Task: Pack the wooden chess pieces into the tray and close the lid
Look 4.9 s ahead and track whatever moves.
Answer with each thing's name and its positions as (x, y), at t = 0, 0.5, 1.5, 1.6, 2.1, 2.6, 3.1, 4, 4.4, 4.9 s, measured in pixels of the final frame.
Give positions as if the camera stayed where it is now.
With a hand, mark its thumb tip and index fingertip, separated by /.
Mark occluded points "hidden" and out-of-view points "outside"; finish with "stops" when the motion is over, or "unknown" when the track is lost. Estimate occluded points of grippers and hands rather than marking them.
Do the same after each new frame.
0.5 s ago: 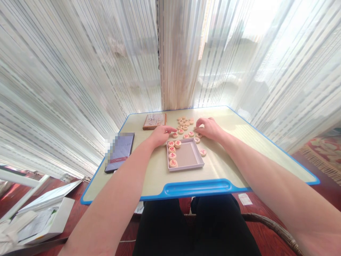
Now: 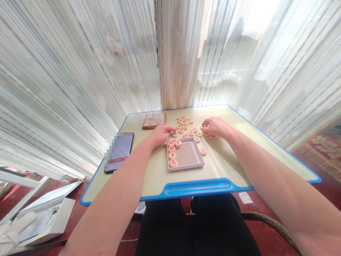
round wooden chess piece with red character: (191, 134) (191, 134) (191, 134) (191, 133) (190, 130) (186, 147) (184, 150) (179, 150) stops
right hand: (204, 127)/(201, 126) (204, 129)/(199, 129) (193, 127)/(193, 127) (191, 127)/(192, 128) (190, 129)/(190, 128) (187, 144)/(186, 144) (188, 150)/(184, 147) (185, 149)/(185, 149) (184, 149)/(185, 149) (182, 144)/(177, 143)

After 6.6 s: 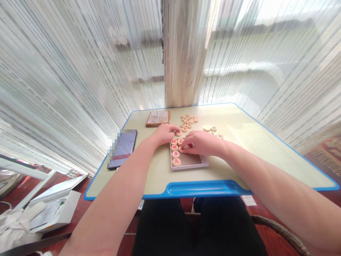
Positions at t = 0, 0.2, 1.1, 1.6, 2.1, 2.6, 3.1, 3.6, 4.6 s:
round wooden chess piece with red character: hidden hidden hidden hidden hidden (198, 132) (197, 131) (196, 132) (182, 147)
right hand: (184, 150)/(182, 150) (182, 149)/(179, 148) (186, 136)/(181, 138) (194, 131)/(190, 134) (199, 132)/(194, 133) (201, 133)/(196, 132) (198, 133)/(196, 132) (197, 133)/(195, 132) (183, 149)/(180, 148)

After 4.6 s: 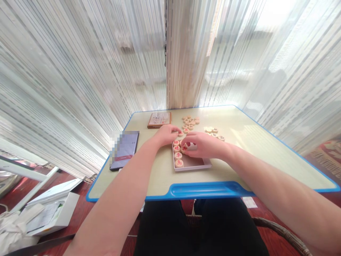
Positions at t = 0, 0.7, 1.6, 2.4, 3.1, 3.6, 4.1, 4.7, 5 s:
round wooden chess piece with red character: hidden hidden (196, 134) (192, 145) (191, 153) (194, 158) (189, 155) (188, 155) (187, 156)
right hand: (185, 150)/(182, 149) (187, 148)/(184, 146) (195, 133)/(195, 134) (191, 148)/(190, 147) (193, 154)/(190, 149) (197, 158)/(195, 155) (193, 157)/(197, 154) stops

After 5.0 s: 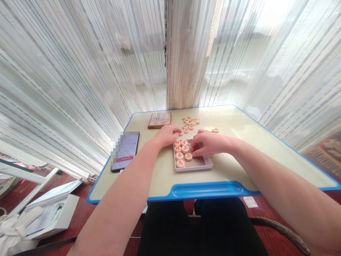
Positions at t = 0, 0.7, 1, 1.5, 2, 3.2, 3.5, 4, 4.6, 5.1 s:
round wooden chess piece with red character: (181, 134) (181, 134) (181, 135) (189, 137) (192, 135) (195, 135) (194, 147) (195, 152) (189, 155) (186, 156)
right hand: (193, 156)/(197, 153) (194, 154)/(195, 151) (191, 139)/(186, 136) (189, 140)/(186, 138) (193, 134)/(190, 136) (194, 133)/(193, 133) (194, 145)/(191, 147) (201, 154)/(193, 152) (195, 159)/(190, 156) (191, 158)/(189, 157)

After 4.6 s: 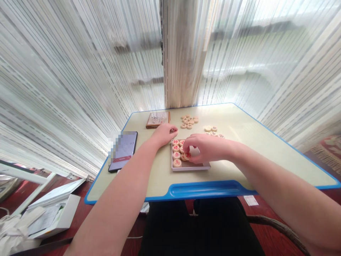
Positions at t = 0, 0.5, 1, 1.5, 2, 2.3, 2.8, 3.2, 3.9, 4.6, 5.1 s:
shallow square tray: (190, 156) (190, 156) (190, 156) (190, 156) (189, 145) stops
round wooden chess piece with red character: (186, 155) (184, 155) (183, 155) (185, 146) stops
left hand: (177, 133)/(178, 132) (177, 133)/(177, 132) (177, 133)/(177, 132) (176, 133)/(177, 132) (170, 126)/(172, 124) (172, 128)/(174, 127) (173, 128)/(174, 128) (173, 129)/(175, 129) (173, 129)/(175, 127) stops
right hand: (192, 158)/(187, 156) (188, 158)/(186, 157) (188, 157)/(185, 156) (196, 136)/(190, 140) (197, 130)/(191, 132) (190, 135)/(187, 135) (187, 146)/(185, 147) (194, 145)/(187, 143) (192, 144)/(191, 142) (186, 149)/(187, 148) (186, 145)/(188, 146)

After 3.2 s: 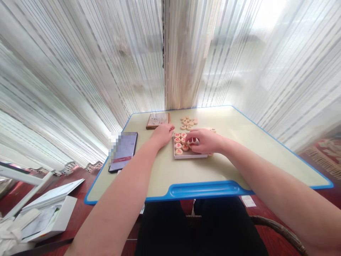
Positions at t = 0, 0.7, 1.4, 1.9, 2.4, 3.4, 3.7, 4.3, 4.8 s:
round wooden chess piece with red character: hidden hidden hidden hidden (192, 133) (189, 130) (193, 141) (193, 153) (192, 153)
left hand: (173, 130)/(175, 130) (173, 130)/(175, 128) (173, 131)/(175, 125) (173, 131)/(175, 127) (175, 125)/(177, 120) (186, 133)/(189, 123) (179, 130)/(182, 127) (179, 129)/(176, 137) (179, 129)/(175, 137)
right hand: (194, 146)/(187, 144) (192, 145)/(191, 143) (186, 149)/(187, 149) (186, 146)/(188, 147) (190, 134)/(189, 135) (190, 129)/(189, 128) (193, 141)/(191, 140) (196, 148)/(196, 150) (198, 152)/(196, 152)

